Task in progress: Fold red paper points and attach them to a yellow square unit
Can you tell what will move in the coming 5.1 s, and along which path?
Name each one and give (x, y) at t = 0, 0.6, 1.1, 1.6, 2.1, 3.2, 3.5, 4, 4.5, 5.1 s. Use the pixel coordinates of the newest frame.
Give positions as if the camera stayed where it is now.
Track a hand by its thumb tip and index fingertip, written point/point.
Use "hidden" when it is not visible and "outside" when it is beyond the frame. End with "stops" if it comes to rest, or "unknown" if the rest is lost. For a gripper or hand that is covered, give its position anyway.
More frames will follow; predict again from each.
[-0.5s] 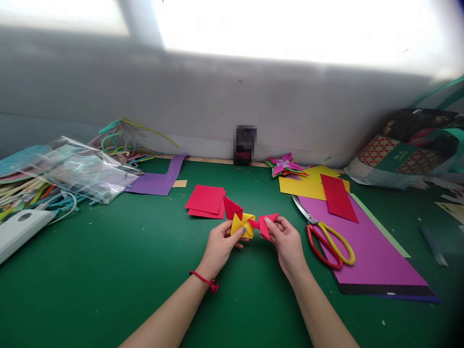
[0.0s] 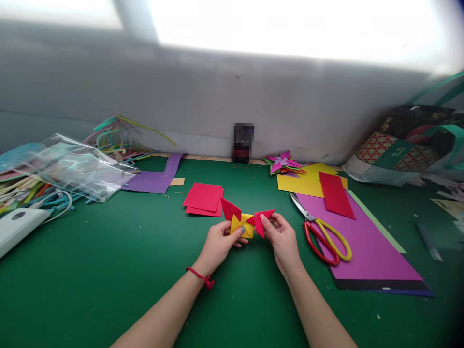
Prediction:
folded red paper point: (262, 220) (261, 222) (261, 222) (254, 214) (260, 214) (255, 222) (254, 224) (252, 219) stops
left hand: (246, 229)/(246, 226) (249, 232)/(249, 232) (250, 233)/(250, 232) (234, 226)/(241, 213) (241, 224)/(234, 206) (243, 233)/(243, 227) (242, 232)/(240, 223) (242, 227)/(238, 220) (241, 227)/(236, 221) (244, 228)/(237, 227)
right hand: (265, 218)/(263, 214) (263, 218)/(262, 217) (263, 219)/(262, 216) (260, 221)/(257, 218) (262, 222)/(259, 220) (256, 235)/(251, 227) (253, 237)/(249, 224) (255, 231)/(253, 225) (255, 230)/(257, 216) (257, 229)/(254, 218)

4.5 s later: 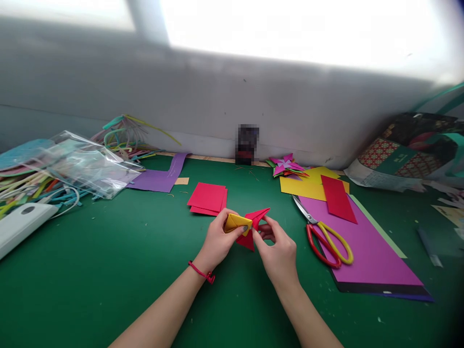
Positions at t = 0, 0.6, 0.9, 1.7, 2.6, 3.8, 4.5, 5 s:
yellow origami square unit with a red point: (239, 224) (241, 227) (243, 229) (244, 233) (242, 231) (241, 227) (243, 230) (243, 232)
folded red paper point: (257, 217) (257, 217) (259, 218) (262, 219) (259, 222) (258, 219) (259, 227) (259, 227)
left hand: (245, 227)/(240, 221) (248, 229)/(241, 227) (250, 231)/(243, 226) (252, 235)/(253, 224) (249, 232)/(248, 225) (248, 230)/(248, 224) (250, 234)/(250, 229) (249, 234)/(250, 229)
right hand: (259, 231)/(261, 218) (261, 230)/(258, 219) (262, 230)/(261, 220) (263, 230)/(265, 219) (259, 234)/(257, 228) (259, 231)/(257, 222) (264, 228)/(255, 227) (263, 230)/(255, 228)

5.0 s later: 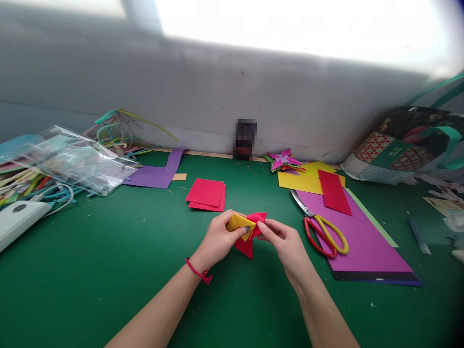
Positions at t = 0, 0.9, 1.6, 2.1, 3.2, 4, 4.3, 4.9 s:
yellow origami square unit with a red point: (241, 225) (243, 228) (242, 229) (241, 228) (242, 233) (244, 234) (244, 234) (241, 239)
folded red paper point: (257, 220) (260, 216) (258, 223) (258, 226) (261, 230) (263, 225) (263, 223) (257, 228)
left hand: (248, 227)/(248, 222) (251, 227)/(249, 226) (251, 227)/(249, 230) (251, 228)/(248, 232) (251, 233)/(248, 236) (251, 228)/(250, 232) stops
right hand: (262, 223)/(254, 221) (262, 221)/(258, 218) (263, 223)/(256, 222) (265, 219)/(254, 221) (264, 223)/(254, 226) (265, 223)/(256, 221) (264, 222)/(257, 219) (259, 227)/(257, 233)

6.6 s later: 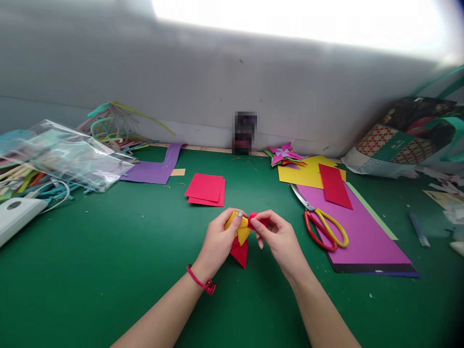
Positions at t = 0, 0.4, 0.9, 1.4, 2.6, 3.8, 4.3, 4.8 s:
yellow origami square unit with a red point: (240, 229) (238, 231) (230, 223) stops
folded red paper point: (256, 221) (256, 225) (250, 211) (253, 216) (249, 210) stops
left hand: (242, 215)/(247, 219) (242, 215)/(245, 223) (232, 210)/(237, 214) (241, 214)/(242, 220) (237, 211)/(238, 217) stops
right hand: (255, 220)/(254, 223) (253, 225)/(253, 229) (254, 218)/(262, 203) (249, 223)/(245, 222) (245, 225)/(246, 222) (245, 221)/(249, 219) (244, 221)/(249, 219) (247, 219)/(247, 222)

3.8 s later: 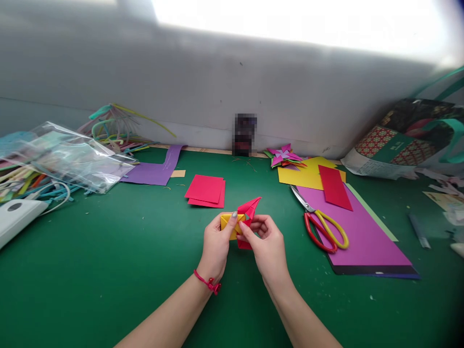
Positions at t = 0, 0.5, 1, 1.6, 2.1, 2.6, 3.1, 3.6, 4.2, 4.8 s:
yellow origami square unit with a red point: (233, 226) (232, 226) (233, 225) (232, 223) (233, 222) (235, 228) (239, 227) (239, 231) (238, 238) (237, 238)
folded red paper point: (249, 208) (250, 209) (251, 208) (250, 208) (251, 211) (252, 212) (255, 212) (256, 214) (251, 219) (248, 219)
left hand: (236, 216)/(240, 217) (237, 217)/(241, 218) (238, 216)/(240, 216) (238, 216)/(241, 217) (240, 218)/(243, 221) (239, 218)/(243, 218) (237, 217)/(246, 215) (243, 220)/(245, 217) (244, 220)/(241, 230) (243, 219)/(238, 230)
right hand: (245, 222)/(250, 221) (245, 222)/(249, 221) (247, 221)/(247, 224) (247, 222)/(246, 227) (246, 222)/(246, 229) (252, 222)/(254, 231) (252, 221)/(254, 229) (259, 218)/(255, 221) (254, 219)/(250, 224) (253, 218)/(250, 224)

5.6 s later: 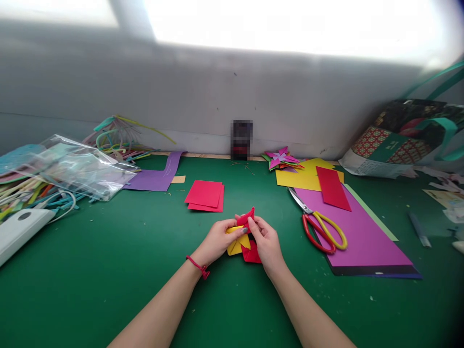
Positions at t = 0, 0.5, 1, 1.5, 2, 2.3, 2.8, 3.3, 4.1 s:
yellow origami square unit with a red point: (238, 242) (240, 245) (243, 249) (242, 251) (242, 255) (243, 256) (243, 255) (246, 258) (238, 233)
folded red paper point: (246, 219) (251, 229) (251, 231) (251, 230) (252, 233) (252, 233) (253, 233) (252, 233) (248, 212)
left hand: (247, 229)/(250, 230) (251, 236)/(250, 240) (253, 242)/(252, 241) (254, 243)/(255, 238) (249, 229)/(250, 243) (250, 230)/(245, 246) (249, 230)/(246, 246) (249, 230)/(245, 247) (225, 219)/(245, 210)
right hand: (254, 219)/(244, 217) (261, 215)/(250, 214) (258, 216)/(246, 220) (260, 215)/(247, 212) (261, 215)/(251, 221) (261, 215)/(250, 220) (259, 219)/(255, 216) (258, 219)/(251, 218) (233, 245)/(240, 208)

